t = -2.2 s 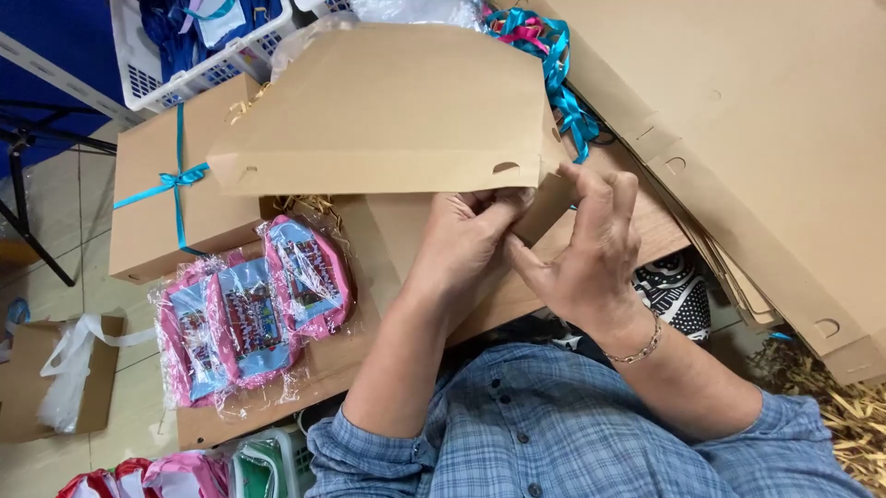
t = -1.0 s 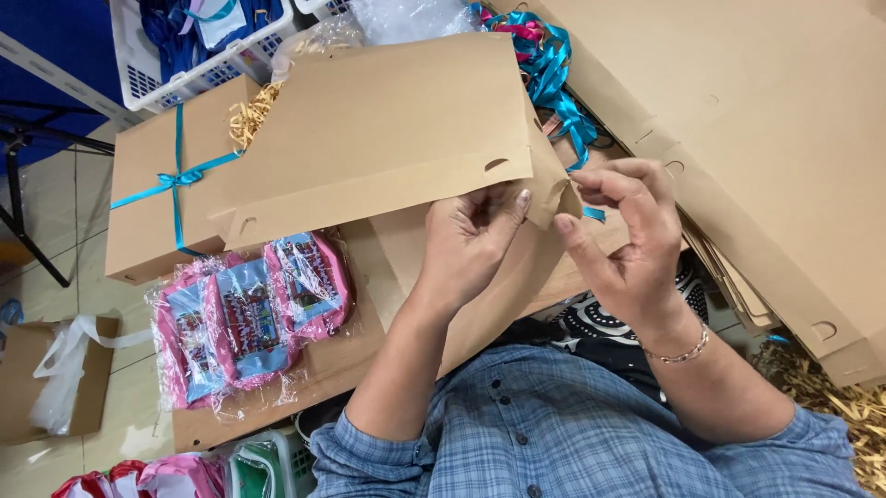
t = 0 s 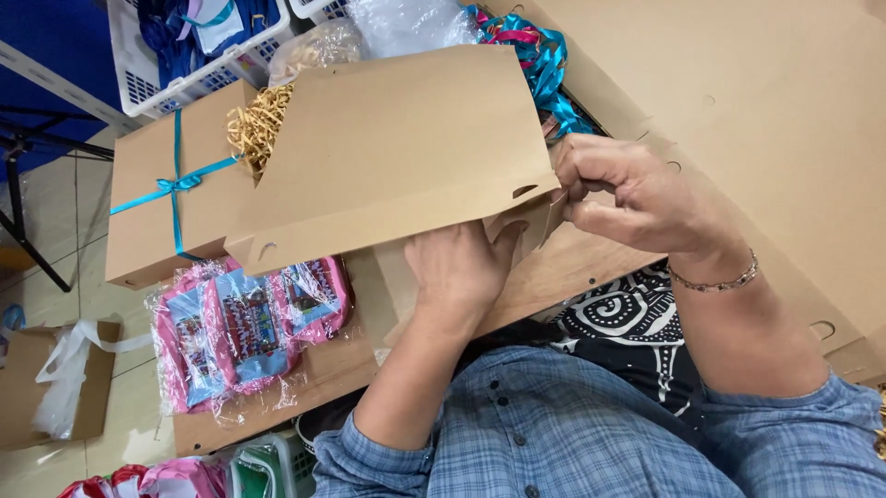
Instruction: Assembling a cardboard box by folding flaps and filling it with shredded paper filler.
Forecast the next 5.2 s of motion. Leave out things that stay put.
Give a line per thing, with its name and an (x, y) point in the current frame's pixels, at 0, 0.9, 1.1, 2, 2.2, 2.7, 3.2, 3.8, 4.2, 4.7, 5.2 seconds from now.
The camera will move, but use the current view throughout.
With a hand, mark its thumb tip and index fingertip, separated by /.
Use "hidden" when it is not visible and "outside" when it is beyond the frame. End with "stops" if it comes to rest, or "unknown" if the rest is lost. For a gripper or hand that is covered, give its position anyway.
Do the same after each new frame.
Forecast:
brown cardboard folding box: (404, 159) (397, 160) (398, 156) (388, 150) (388, 151) (389, 157) (386, 156) (381, 158) (379, 159) (382, 159) (374, 156)
left hand: (522, 224)/(481, 222) (545, 222)/(536, 210) (529, 229)/(520, 211) (534, 237)/(523, 221) (526, 235)/(516, 221) (534, 233)/(524, 214) (518, 229)/(504, 207) (496, 230)/(491, 212) (503, 232)/(498, 215) stops
right hand: (573, 205)/(565, 211) (561, 231)/(562, 232) (577, 216)/(574, 212) (546, 210)/(557, 213) (541, 204)/(553, 209) (535, 198)/(542, 198) (531, 229)/(523, 193) (531, 240)/(513, 209) (529, 215)/(526, 213) (537, 221)/(535, 221) (530, 212)/(531, 216)

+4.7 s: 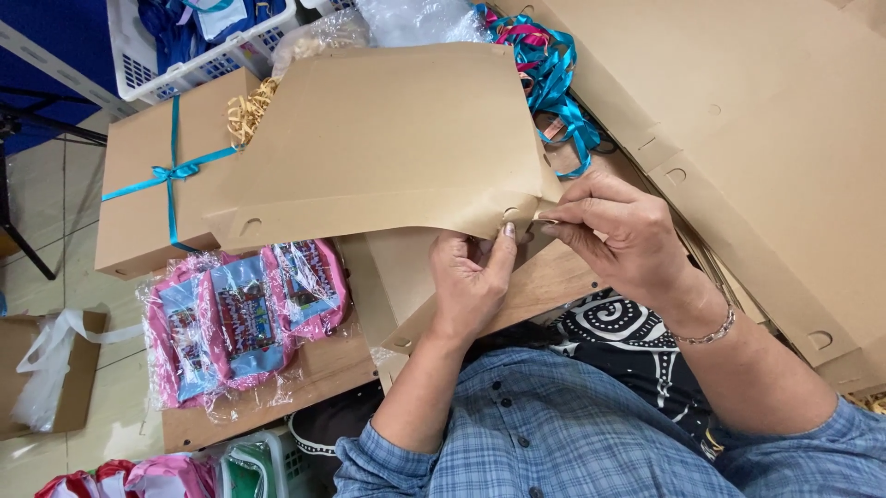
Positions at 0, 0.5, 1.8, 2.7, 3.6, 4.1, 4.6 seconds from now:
left hand: (510, 230)/(511, 220) (507, 226)/(505, 216) (508, 226)/(506, 209) (525, 230)/(530, 217) (535, 223)/(548, 236) (532, 221)/(543, 215) (518, 227)/(513, 210)
right hand: (545, 220)/(544, 220) (539, 211)/(540, 215) (526, 208)/(531, 228) (534, 207)/(527, 221) stops

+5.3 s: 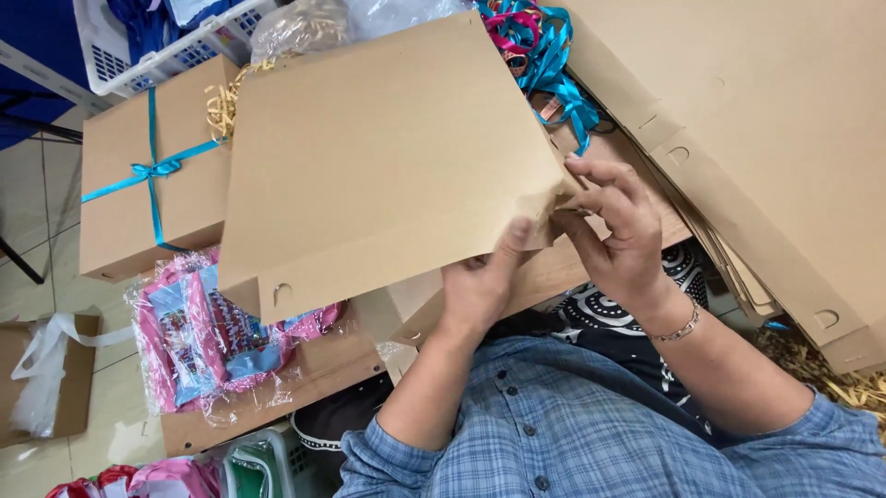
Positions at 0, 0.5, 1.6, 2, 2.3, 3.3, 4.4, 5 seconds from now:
brown cardboard folding box: (381, 166) (379, 178) (487, 205) (483, 204) (483, 187) (341, 210) (282, 235) (289, 228)
left hand: (522, 226)/(491, 208) (539, 245)/(529, 229) (413, 277)/(365, 268) (395, 270)/(367, 260) (378, 280)/(355, 251) (506, 300)/(456, 260) (398, 300)/(374, 273) (415, 316)/(399, 282)
right hand: (554, 207)/(561, 202) (573, 203)/(584, 208) (671, 186)/(674, 181) (674, 204)/(678, 202) (705, 224)/(710, 221) (475, 237)/(487, 216) (435, 300)/(431, 229) (436, 268)/(426, 195)

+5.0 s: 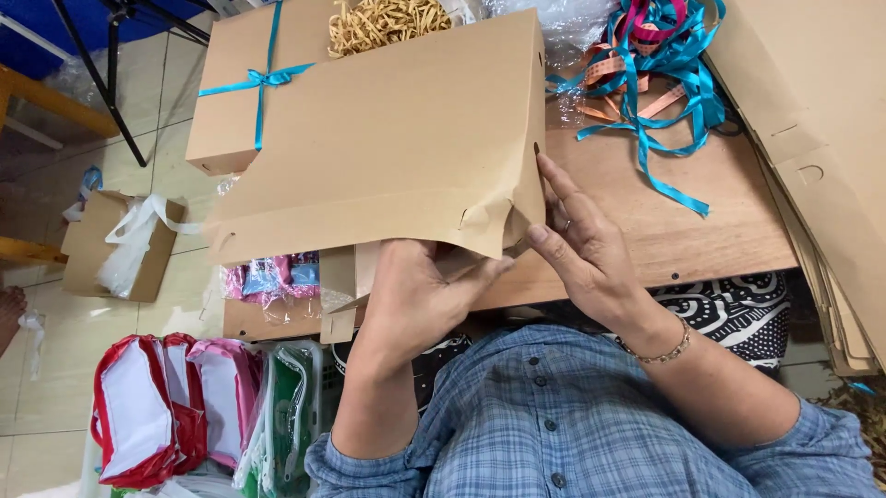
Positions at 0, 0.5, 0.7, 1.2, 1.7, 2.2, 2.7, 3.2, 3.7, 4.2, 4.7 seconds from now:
brown cardboard folding box: (401, 152) (399, 163) (395, 164) (370, 166) (357, 169) (356, 169) (363, 163) (369, 165) (366, 174) (361, 169) (360, 171)
left hand: (505, 269)/(496, 231) (494, 251)/(497, 240) (481, 255)/(491, 230) (464, 236)/(454, 222) (433, 246)/(432, 219) (442, 239)/(439, 233) (488, 271)/(470, 237) (494, 270)/(450, 232) (456, 249)/(458, 242) (446, 255)/(445, 238) (450, 258)/(448, 248)
right hand: (534, 227)/(540, 150) (516, 243)/(556, 156) (517, 240)/(498, 204) (489, 208)/(485, 199) (483, 224)/(479, 222) (477, 231)/(477, 225) (478, 207)/(479, 210) (473, 210)/(466, 201) (482, 269)/(480, 257) (477, 242)/(473, 234) (473, 250)/(475, 238)

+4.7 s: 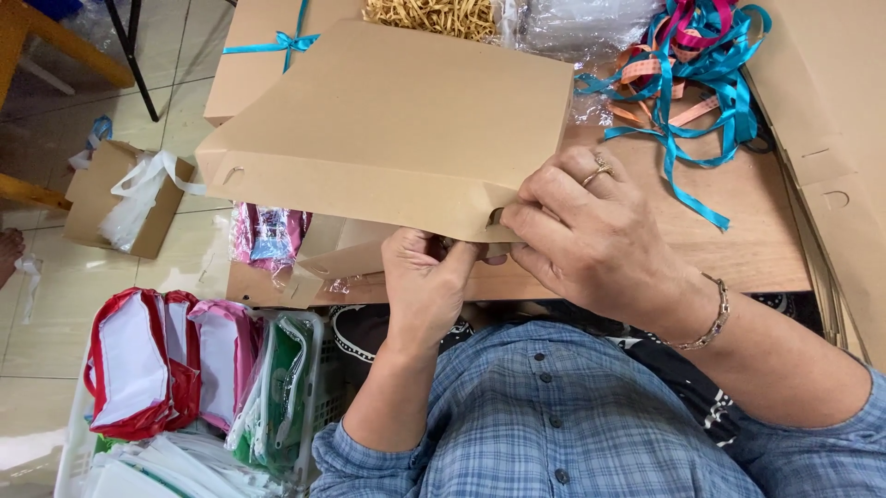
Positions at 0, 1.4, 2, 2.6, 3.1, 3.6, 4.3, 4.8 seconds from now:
brown cardboard folding box: (401, 138) (393, 142) (395, 136) (393, 135) (396, 133) (414, 133) (431, 141) (434, 138)
left hand: (480, 239)/(481, 229) (485, 246)/(487, 239) (492, 253)/(490, 240) (487, 245)/(478, 226) (497, 250)/(492, 225) (512, 239)/(512, 213) (551, 236)/(558, 219) (576, 234)/(574, 213)
right hand: (508, 233)/(513, 220) (524, 253)/(523, 249) (526, 248)/(530, 249) (526, 230)/(539, 238) (529, 247)/(533, 238) (553, 214)/(551, 204) (576, 219)/(571, 204) (579, 212)/(571, 206)

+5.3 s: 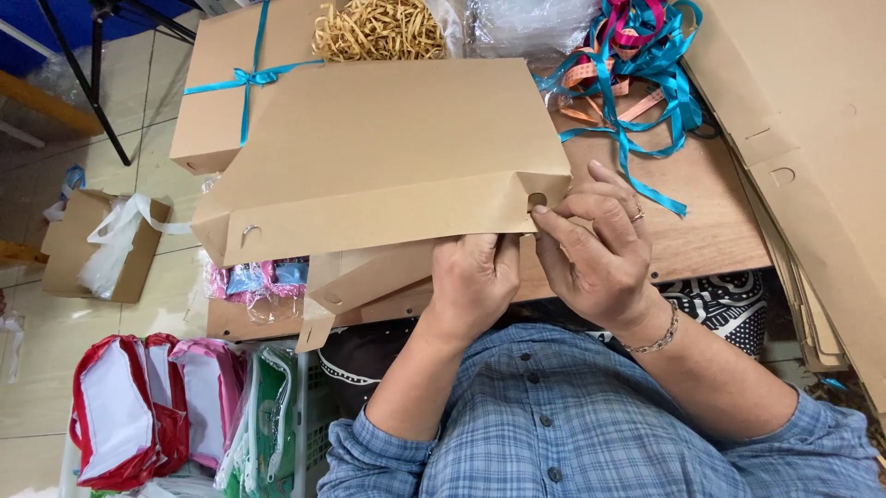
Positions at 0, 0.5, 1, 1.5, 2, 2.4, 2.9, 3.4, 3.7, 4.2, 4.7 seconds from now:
brown cardboard folding box: (392, 162) (392, 161) (395, 163) (384, 153) (401, 169) (414, 171) (465, 186) (560, 191) (565, 174) (521, 217) (522, 211)
left hand: (513, 220)/(518, 218) (517, 234)/(519, 224) (506, 232)/(519, 222) (531, 256)/(536, 228) (544, 245)/(521, 218) (553, 273)/(537, 246) (463, 269)/(450, 242) (377, 204)/(336, 180) (382, 185)/(371, 161) (385, 283)/(367, 301) (397, 164)/(292, 82)
right hand: (536, 205)/(532, 211) (533, 222)/(533, 225) (542, 225)/(549, 232) (535, 231)/(540, 233) (602, 198)/(604, 161) (560, 210)/(574, 166) (620, 216)/(620, 173) (768, 249)/(772, 173) (788, 225)/(798, 153) (682, 89)/(672, 120) (724, 133)/(691, 124)

